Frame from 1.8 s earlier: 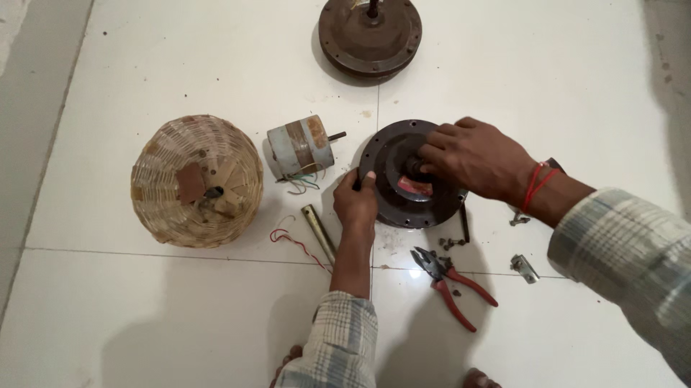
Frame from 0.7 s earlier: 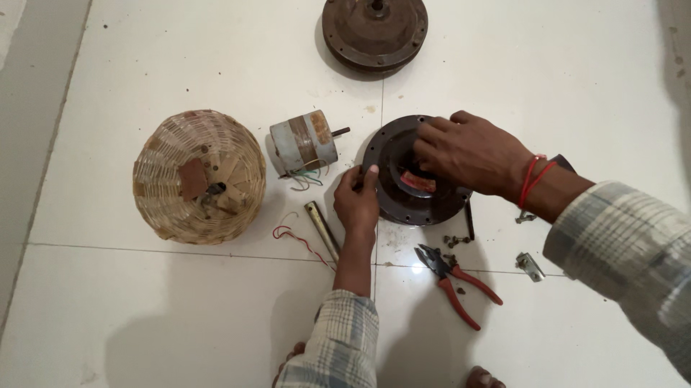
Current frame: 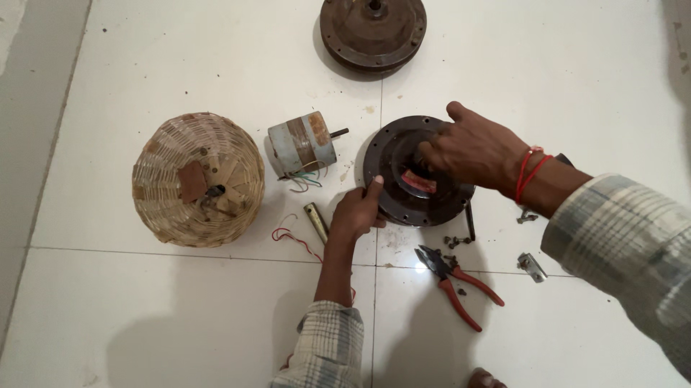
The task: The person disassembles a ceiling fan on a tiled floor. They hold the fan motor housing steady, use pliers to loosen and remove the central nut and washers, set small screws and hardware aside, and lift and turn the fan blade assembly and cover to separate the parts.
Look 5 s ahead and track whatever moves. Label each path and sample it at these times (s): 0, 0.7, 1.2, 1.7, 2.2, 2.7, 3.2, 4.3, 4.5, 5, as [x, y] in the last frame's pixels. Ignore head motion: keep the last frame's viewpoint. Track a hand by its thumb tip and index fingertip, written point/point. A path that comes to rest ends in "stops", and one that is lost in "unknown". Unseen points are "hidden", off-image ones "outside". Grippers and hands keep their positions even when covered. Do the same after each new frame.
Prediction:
dark ceiling fan motor housing with red label: [418, 170] [420, 170] [418, 171] [419, 171] [418, 169] [422, 171] [422, 171] [422, 171] [422, 171] [423, 196]
left hand: [383, 172]/[381, 203] [387, 181]/[392, 221] [390, 189]/[394, 228] [386, 187]/[390, 222] [388, 183]/[390, 211] [423, 215]/[418, 236] [412, 208]/[406, 232] [385, 186]/[386, 213] [388, 190]/[390, 210] [371, 180]/[377, 187]
right hand: [446, 161]/[449, 152] [432, 172]/[461, 157] [426, 149]/[464, 170] [428, 151]/[455, 172] [428, 145]/[457, 166] [420, 153]/[450, 171] [432, 148]/[436, 147] [413, 133]/[423, 160] [417, 125]/[434, 157] [415, 161]/[441, 180]

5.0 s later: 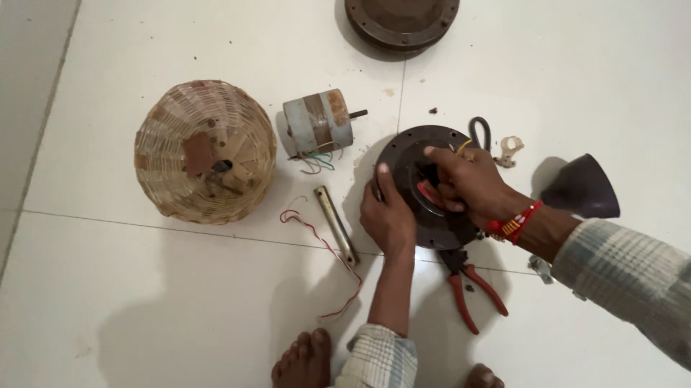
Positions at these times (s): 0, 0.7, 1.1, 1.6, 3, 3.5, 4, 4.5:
dark ceiling fan motor housing with red label: [434, 188] [443, 240] [445, 268] [468, 201] [477, 210] [444, 236] [434, 218] [431, 191]
left hand: [382, 167]/[386, 175] [424, 174]/[417, 193] [453, 196]/[442, 215] [402, 155]/[398, 172] [407, 238]/[434, 227] [413, 171]/[413, 187] [393, 170]/[394, 184] [390, 156]/[385, 163]
right hand: [430, 151]/[455, 173] [424, 265]/[442, 272] [418, 293]/[444, 293] [442, 169]/[453, 203] [441, 177]/[449, 199] [416, 230]/[427, 250] [416, 213]/[442, 228] [416, 177]/[437, 200]

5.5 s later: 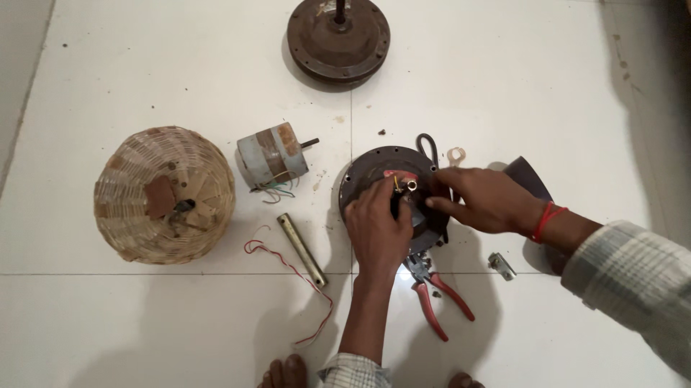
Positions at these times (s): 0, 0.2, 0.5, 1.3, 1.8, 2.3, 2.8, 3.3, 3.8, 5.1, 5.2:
red-handled pliers: [425, 281] [425, 281] [425, 281] [427, 282] [445, 266] [492, 215] [459, 188] [452, 184] [450, 179] [451, 171] [455, 171]
left hand: [405, 200]/[401, 176] [414, 198]/[407, 179] [415, 192]/[411, 181] [415, 193]/[404, 183] [414, 192]/[403, 183] [410, 191]/[400, 178] [408, 193]/[400, 179] [410, 193]/[397, 177] [412, 194]/[405, 178] [409, 196]/[380, 164] [412, 206]/[371, 172]
right hand: [433, 205]/[440, 198] [452, 224]/[455, 220] [445, 244]/[457, 238] [439, 292]/[439, 258] [459, 276]/[461, 256] [498, 216]/[500, 221] [453, 202]/[451, 207] [452, 182]/[453, 170] [466, 179]/[458, 173] [452, 166]/[469, 140] [450, 171]/[471, 146]

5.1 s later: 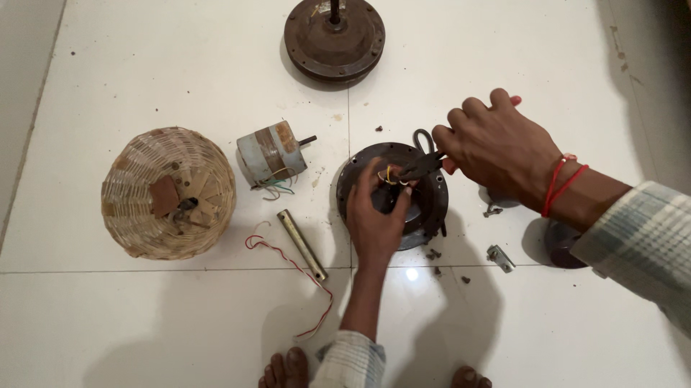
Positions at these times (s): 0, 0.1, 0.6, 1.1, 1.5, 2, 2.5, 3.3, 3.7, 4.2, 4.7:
red-handled pliers: [442, 162] [445, 161] [442, 165] [436, 165] [438, 166] [453, 176] [439, 180] [440, 189] [430, 197] [433, 197] [436, 191]
left hand: [408, 191]/[379, 160] [411, 201]/[369, 168] [347, 189]/[331, 184] [342, 172]/[339, 164] [344, 200]/[327, 199] [347, 208]/[328, 204] [447, 197]/[438, 198] [457, 193]/[456, 186] [449, 199]/[449, 202] [447, 191]/[447, 205] [442, 187]/[450, 192]
right hand: [450, 161]/[466, 135] [447, 166]/[468, 141] [448, 167]/[476, 148] [441, 162]/[462, 145] [438, 166]/[464, 151] [465, 192]/[479, 191] [456, 190]/[457, 196] [466, 202]/[474, 198] [469, 222]/[466, 174] [456, 244]/[454, 183] [444, 231]/[453, 169]

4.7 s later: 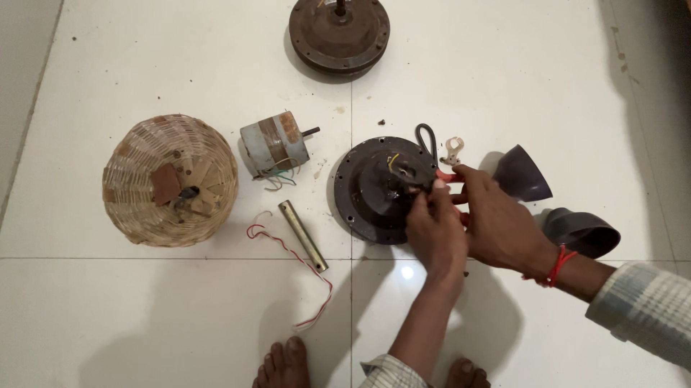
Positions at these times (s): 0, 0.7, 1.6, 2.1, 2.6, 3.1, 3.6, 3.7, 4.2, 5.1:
dark ceiling fan motor housing with red label: [389, 190] [389, 190] [389, 190] [390, 190] [391, 193] [391, 188] [405, 177] [405, 176] [398, 204] [390, 172]
red-handled pliers: [436, 185] [438, 173] [436, 168] [439, 172] [436, 175] [437, 175] [452, 168] [448, 167] [441, 184] [434, 163]
left hand: [442, 181]/[450, 187] [446, 173]/[452, 176] [446, 173]/[454, 171] [375, 199]/[371, 192] [340, 182]/[337, 188] [343, 192]/[341, 205] [369, 199]/[358, 208] [352, 178]/[346, 182] [361, 168]/[356, 169] [404, 196]/[399, 192]
right hand: [443, 226]/[453, 164] [466, 189]/[450, 152] [460, 168]/[440, 139] [448, 183]/[453, 156] [445, 190]/[446, 160] [443, 192]/[456, 164] [456, 187]/[467, 156] [457, 187]/[463, 153] [449, 192]/[445, 162] [437, 180]/[457, 154]

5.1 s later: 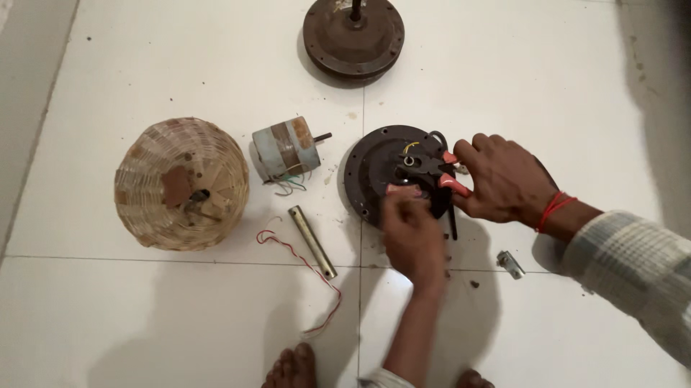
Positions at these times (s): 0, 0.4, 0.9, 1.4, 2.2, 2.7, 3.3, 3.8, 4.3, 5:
red-handled pliers: [445, 170] [443, 166] [447, 161] [443, 169] [445, 167] [446, 160] [441, 165] [452, 157] [441, 172] [442, 172]
left hand: [413, 203]/[408, 199] [352, 165]/[342, 168] [457, 238]/[457, 235] [352, 175]/[344, 176] [358, 161]/[345, 161] [428, 240]/[425, 229] [351, 172]/[342, 182] [423, 224]/[427, 231] [348, 172]/[339, 178] [342, 197]/[334, 205]
right hand: [447, 187]/[468, 162] [449, 179]/[459, 150] [450, 181]/[470, 153] [446, 180]/[457, 151] [450, 181]/[459, 151] [451, 176]/[470, 150] [449, 179]/[455, 149] [457, 174]/[476, 150] [445, 186]/[454, 155] [450, 189]/[461, 159]

